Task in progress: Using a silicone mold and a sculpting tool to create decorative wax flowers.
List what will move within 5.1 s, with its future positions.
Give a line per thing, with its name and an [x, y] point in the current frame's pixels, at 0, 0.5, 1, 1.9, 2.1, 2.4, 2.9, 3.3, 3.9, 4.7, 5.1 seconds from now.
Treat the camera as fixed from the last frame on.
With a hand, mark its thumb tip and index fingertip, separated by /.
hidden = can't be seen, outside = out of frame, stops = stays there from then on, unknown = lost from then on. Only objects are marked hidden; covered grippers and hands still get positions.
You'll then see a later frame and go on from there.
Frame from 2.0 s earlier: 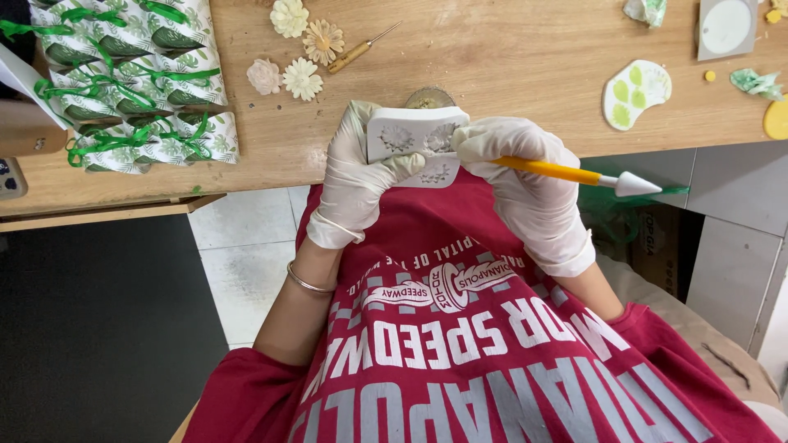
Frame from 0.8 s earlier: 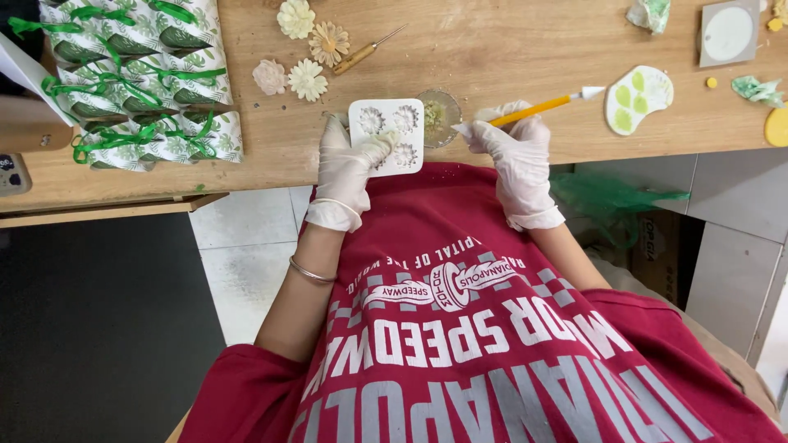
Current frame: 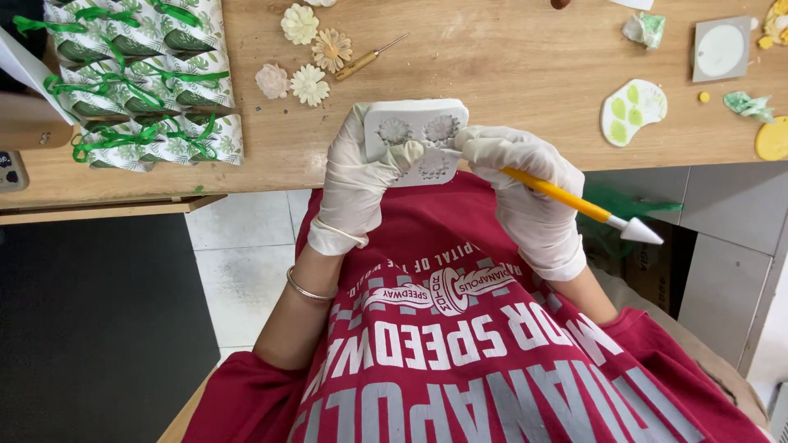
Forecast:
white silicone flower mold: [416, 140] [423, 147] [426, 146] [445, 156] [453, 160] [447, 158] [452, 163] [446, 164] [441, 161] [450, 160] [439, 154]
yellow sculpting tool with white tips: [550, 190] [559, 205] [524, 224] [504, 224] [521, 223] [517, 223] [496, 232] [532, 211] [543, 197] [498, 223] [552, 157]
left hand: [420, 147]/[400, 117] [430, 170]/[413, 128] [422, 155]/[413, 117] [445, 163]/[425, 145] [451, 164]/[449, 127] [445, 165]/[445, 143] [424, 143]/[440, 129] [407, 124]/[463, 122] [405, 125]/[432, 119] [417, 138]/[443, 124] [402, 128]/[418, 122]
right hand: [474, 170]/[494, 166] [480, 172]/[492, 168] [464, 167]/[478, 175] [462, 160]/[470, 160] [466, 157]/[481, 164] [462, 161]/[476, 166] [459, 167]/[465, 158] [465, 153]/[485, 163] [463, 164]/[486, 167] [464, 163]/[469, 159] [472, 141]/[487, 141]

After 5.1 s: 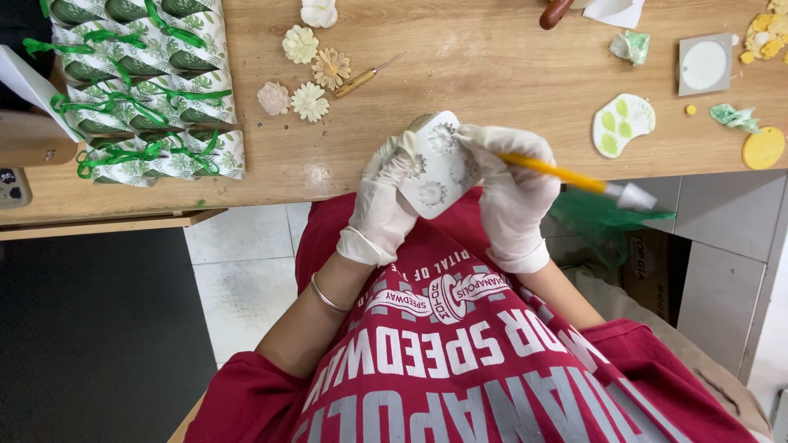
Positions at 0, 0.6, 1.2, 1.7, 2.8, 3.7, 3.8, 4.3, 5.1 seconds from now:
white silicone flower mold: [438, 165] [410, 158] [431, 158] [437, 167] [445, 162] [460, 160] [464, 159] [469, 155] [490, 128]
yellow sculpting tool with white tips: [547, 169] [515, 93] [549, 152] [539, 196] [514, 218] [540, 203] [544, 205] [531, 224] [583, 228]
left hand: [403, 140]/[418, 135] [393, 129]/[399, 133] [410, 121]/[418, 120] [411, 128]/[419, 133] [419, 132]/[433, 129] [426, 108]/[441, 124] [428, 108]/[444, 121] [434, 123]/[454, 126] [449, 90]/[472, 91]
right hand: [470, 153]/[484, 153] [469, 116]/[477, 112] [473, 144]/[489, 133] [464, 165]/[480, 161] [464, 156]/[478, 169] [480, 144]/[497, 144] [481, 141]/[501, 146] [479, 144]/[499, 140] [511, 125]/[548, 138]

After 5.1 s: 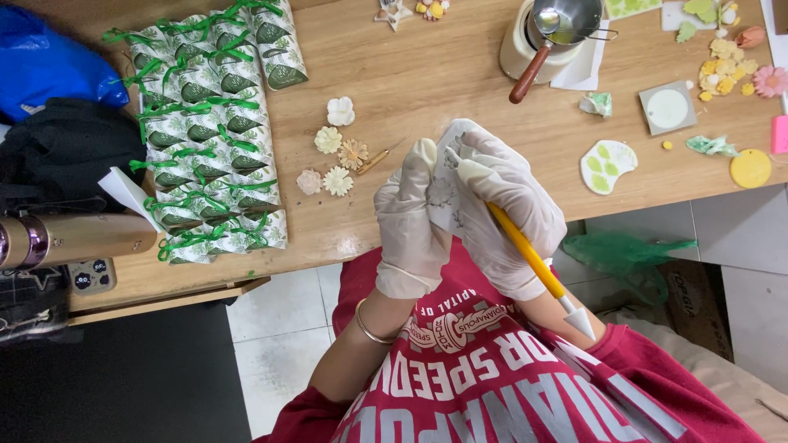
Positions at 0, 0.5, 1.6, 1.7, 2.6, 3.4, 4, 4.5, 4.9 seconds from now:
white silicone flower mold: [451, 178] [442, 197] [455, 165] [456, 162] [463, 173] [477, 170] [479, 168] [470, 172] [469, 174]
yellow sculpting tool with white tips: [516, 237] [520, 239] [496, 240] [497, 235] [557, 199] [524, 237] [495, 251] [515, 243] [526, 232]
left hand: [414, 156]/[434, 155] [410, 159]/[420, 150] [454, 168]/[451, 168] [455, 168]/[451, 175] [424, 148]/[434, 149] [437, 155]/[451, 158] [433, 160]/[447, 162] [431, 160]/[446, 169] [437, 162]/[447, 158]
right hand: [451, 172]/[474, 177] [455, 184]/[469, 188] [457, 173]/[467, 187] [458, 171]/[469, 184] [472, 177]/[497, 165] [474, 170]/[488, 169] [453, 176]/[467, 185] [458, 178]/[477, 187] [466, 178]/[486, 185]

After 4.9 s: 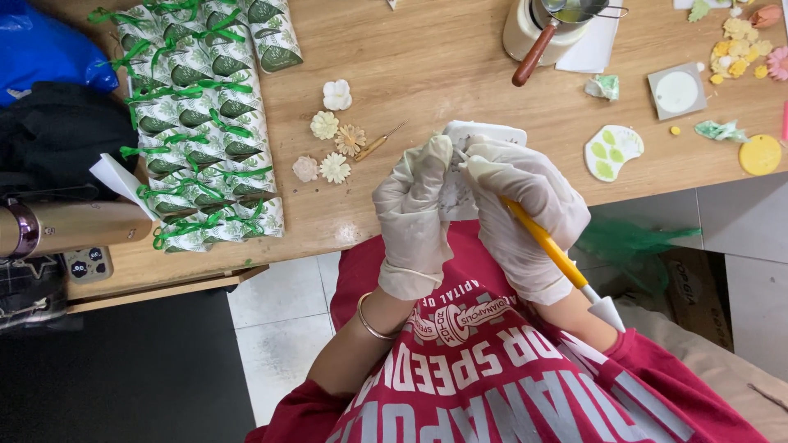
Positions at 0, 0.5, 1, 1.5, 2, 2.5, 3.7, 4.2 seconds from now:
white silicone flower mold: [472, 165] [479, 167] [473, 168] [476, 167] [472, 172] [424, 166] [444, 180] [453, 181]
yellow sculpting tool with white tips: [532, 228] [490, 246] [508, 237] [478, 249] [494, 248] [567, 168] [573, 181] [527, 207]
left hand: [437, 152]/[448, 148] [434, 158]/[447, 155] [429, 151]/[443, 154] [433, 160]/[447, 165] [427, 156]/[439, 161] [382, 147]/[390, 163] [410, 145]/[418, 143] [407, 151]/[419, 146]
right hand: [468, 169]/[489, 177] [458, 179]/[462, 179] [462, 175]/[469, 182] [450, 180]/[450, 179] [454, 175]/[468, 193] [495, 159]/[522, 152] [477, 165]/[507, 149] [456, 165]/[481, 169]

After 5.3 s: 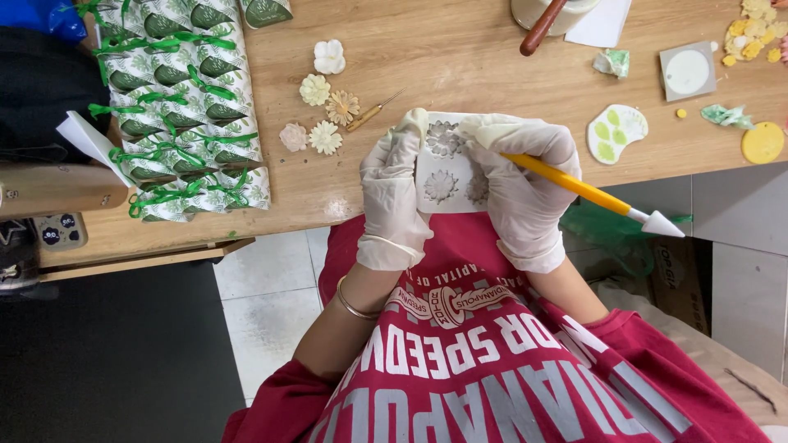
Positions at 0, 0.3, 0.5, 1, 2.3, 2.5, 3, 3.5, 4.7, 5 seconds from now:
white silicone flower mold: [458, 162] [461, 159] [464, 159] [461, 163] [459, 142] [461, 145] [459, 161] [466, 161] [470, 165] [464, 180]
yellow sculpting tool with white tips: [560, 180] [542, 193] [524, 203] [569, 157] [518, 198] [511, 207] [542, 198] [565, 176] [534, 205] [562, 186]
left hand: [409, 122]/[423, 123] [421, 125]/[426, 119] [427, 133]/[436, 127] [421, 136]/[426, 122] [417, 141]/[422, 140] [423, 142]/[427, 139] [428, 152]/[428, 156] [426, 148]/[430, 148] [430, 142]/[439, 149] [428, 144]/[431, 162]
right hand: [473, 149]/[511, 148] [475, 143]/[497, 147] [471, 139]/[490, 151] [474, 145]/[509, 136] [455, 149]/[480, 151] [453, 149]/[475, 160] [462, 160]/[487, 166] [472, 159]/[503, 155] [461, 149]/[482, 157] [467, 152]/[498, 161]

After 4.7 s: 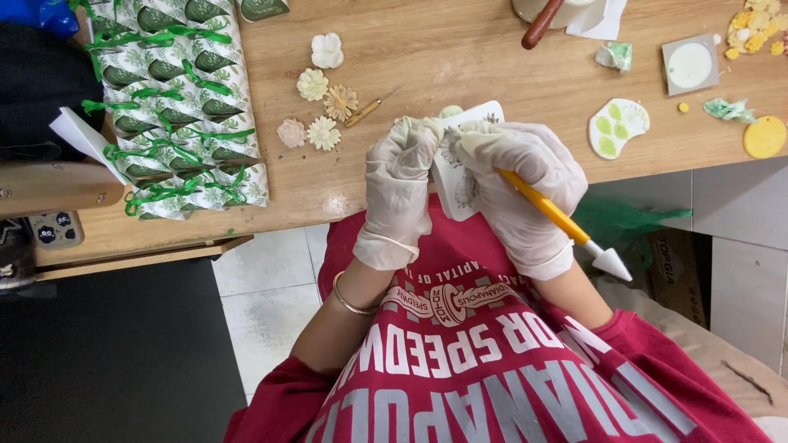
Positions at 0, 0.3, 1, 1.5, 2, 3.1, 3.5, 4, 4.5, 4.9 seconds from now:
white silicone flower mold: [469, 159] [464, 174] [464, 169] [472, 161] [461, 139] [491, 151] [492, 154] [461, 131] [440, 158] [435, 160]
yellow sculpting tool with white tips: [536, 199] [563, 179] [613, 119] [491, 215] [575, 148] [607, 160] [599, 147] [663, 130] [597, 155] [595, 143]
left hand: [428, 135]/[437, 143] [426, 137]/[429, 156] [409, 125]/[421, 128] [404, 128]/[420, 118] [418, 128]/[421, 127] [448, 167]/[453, 164] [438, 168]/[461, 160] [434, 140]/[431, 132] [415, 125]/[422, 146] [414, 135]/[417, 153]
right hand: [460, 142]/[481, 151] [467, 145]/[498, 154] [538, 109]/[573, 108] [481, 149]/[465, 125] [504, 132]/[518, 132] [528, 142]/[552, 123] [528, 135]/[534, 126] [617, 75]/[602, 64] [492, 149]/[515, 143] [489, 150]/[516, 147]

